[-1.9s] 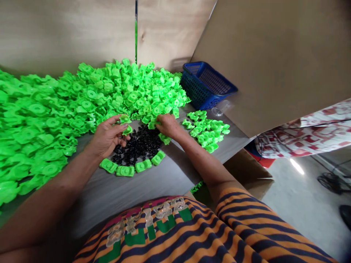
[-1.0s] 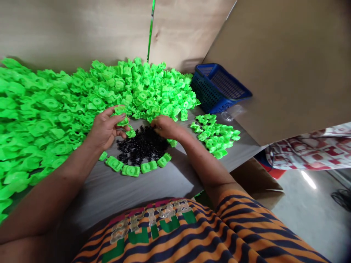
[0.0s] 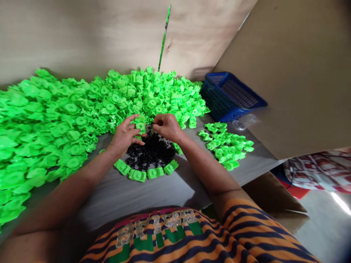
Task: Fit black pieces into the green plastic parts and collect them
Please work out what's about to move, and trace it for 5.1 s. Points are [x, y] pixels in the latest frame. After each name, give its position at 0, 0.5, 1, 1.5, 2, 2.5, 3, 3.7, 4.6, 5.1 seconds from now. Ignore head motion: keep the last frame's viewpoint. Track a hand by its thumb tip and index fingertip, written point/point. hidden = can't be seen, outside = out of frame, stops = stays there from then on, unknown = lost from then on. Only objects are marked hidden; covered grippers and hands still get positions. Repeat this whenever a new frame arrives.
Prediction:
green plastic part: [140, 123] [134, 122] [135, 120] [136, 121] [138, 121] [138, 122] [137, 120] [137, 122] [126, 114] [132, 118]
left hand: [145, 129]/[140, 115] [145, 124]/[134, 116] [142, 125]/[135, 115] [145, 125]/[137, 116] [144, 127]/[139, 116] [141, 121]/[139, 118] [139, 119]/[138, 116] [140, 121]/[139, 119] [129, 118]/[122, 103] [136, 123]/[130, 108]
right hand: [153, 126]/[154, 129] [144, 126]/[143, 129] [143, 122]/[144, 126] [144, 122]/[143, 127] [145, 122]/[147, 126] [145, 123]/[146, 126] [143, 121]/[144, 123] [142, 123]/[143, 126] [154, 130]/[150, 130] [153, 130]/[150, 132]

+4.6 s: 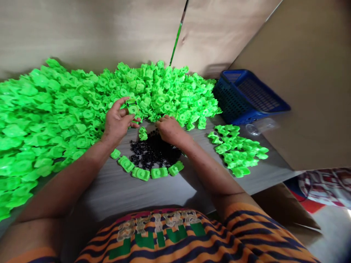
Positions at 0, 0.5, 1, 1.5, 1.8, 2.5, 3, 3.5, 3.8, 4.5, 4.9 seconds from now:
green plastic part: [133, 110] [139, 115] [143, 117] [144, 117] [144, 116] [145, 116] [144, 116] [143, 115] [133, 113] [129, 116] [132, 128]
green plastic part: [143, 134] [143, 134] [143, 134] [143, 134] [143, 134] [143, 134] [143, 134] [143, 134] [143, 134] [147, 122] [142, 118]
left hand: [136, 114]/[129, 98] [143, 119]/[137, 104] [143, 126]/[140, 105] [147, 127]/[142, 106] [150, 125]/[142, 107] [150, 123]/[142, 106] [149, 122]/[142, 105] [146, 120]/[139, 103] [139, 111]/[131, 104] [142, 116]/[135, 110] [149, 118]/[141, 121]
right hand: [160, 128]/[157, 128] [160, 128]/[157, 129] [156, 120]/[158, 123] [149, 118]/[152, 122] [150, 119]/[152, 123] [149, 120]/[152, 124] [147, 119]/[150, 122] [148, 118]/[150, 121] [140, 138]/[142, 131] [147, 130]/[146, 122] [144, 126]/[146, 114]

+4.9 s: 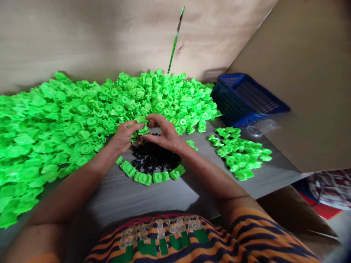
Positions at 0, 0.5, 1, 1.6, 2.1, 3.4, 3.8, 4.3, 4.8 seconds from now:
green plastic part: [142, 124] [141, 125] [147, 128] [149, 127] [149, 127] [147, 128] [148, 129] [145, 126] [147, 128]
left hand: [148, 124]/[141, 126] [146, 124]/[142, 121] [151, 130]/[147, 128] [151, 131]/[149, 122] [152, 130]/[151, 122] [148, 125]/[149, 123] [149, 122]/[147, 121] [148, 125]/[144, 120] [146, 123]/[145, 122]
right hand: [144, 132]/[146, 120] [159, 133]/[157, 134] [158, 133]/[156, 134] [158, 126]/[156, 129] [155, 128]/[154, 131] [152, 126]/[151, 131] [152, 124]/[152, 128] [158, 134]/[156, 135] [157, 135]/[154, 135]

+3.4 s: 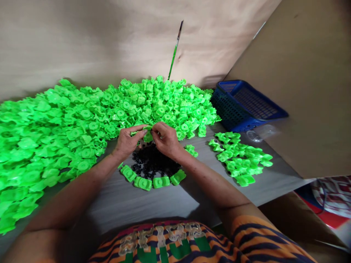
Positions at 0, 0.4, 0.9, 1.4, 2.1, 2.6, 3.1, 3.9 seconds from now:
left hand: [149, 130]/[149, 128] [149, 127]/[148, 126] [149, 130]/[145, 125] [147, 128]/[145, 127] [145, 128]/[145, 123] [145, 130]/[145, 122] [147, 131]/[145, 123] [146, 129]/[145, 121]
right hand: [152, 131]/[151, 135] [153, 129]/[153, 133] [158, 138]/[156, 140] [157, 139]/[154, 140] [153, 134]/[154, 136] stops

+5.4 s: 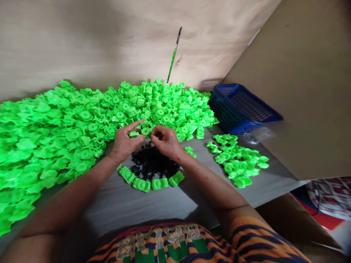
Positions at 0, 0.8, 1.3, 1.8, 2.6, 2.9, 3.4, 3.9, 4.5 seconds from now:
green plastic part: [134, 134] [134, 131] [134, 131] [133, 135] [139, 128] [137, 128] [139, 129] [141, 131] [146, 133]
green plastic part: [146, 130] [145, 130] [146, 130] [146, 130] [147, 128] [147, 128] [147, 131] [148, 132] [154, 135]
left hand: [146, 135]/[145, 121] [148, 134]/[140, 116] [148, 133]/[143, 120] [138, 123]/[141, 123] [143, 129]/[144, 121] [145, 130]/[143, 121] [145, 131]/[143, 122] [142, 132]/[146, 123] [148, 131]/[148, 123]
right hand: [151, 136]/[152, 139] [149, 136]/[153, 138] [150, 135]/[153, 136] [151, 135]/[153, 136] [147, 137]/[146, 122] [147, 137]/[146, 122] [144, 139]/[143, 125] [142, 141]/[142, 126] [141, 140]/[142, 130]

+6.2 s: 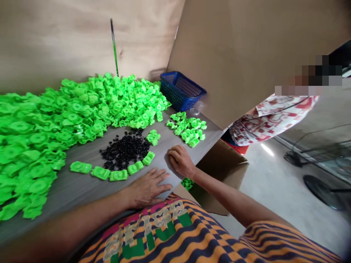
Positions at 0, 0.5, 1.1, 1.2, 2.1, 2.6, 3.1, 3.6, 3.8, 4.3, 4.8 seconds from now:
left hand: [163, 201]/[171, 188] [164, 195]/[170, 186] [163, 190]/[169, 185] [163, 190]/[169, 185] [162, 190]/[170, 184] [163, 190]/[170, 185] [162, 189]/[170, 185] [162, 188]/[170, 185] [162, 188]/[170, 185] [162, 190]/[171, 186] [164, 193]/[170, 188]

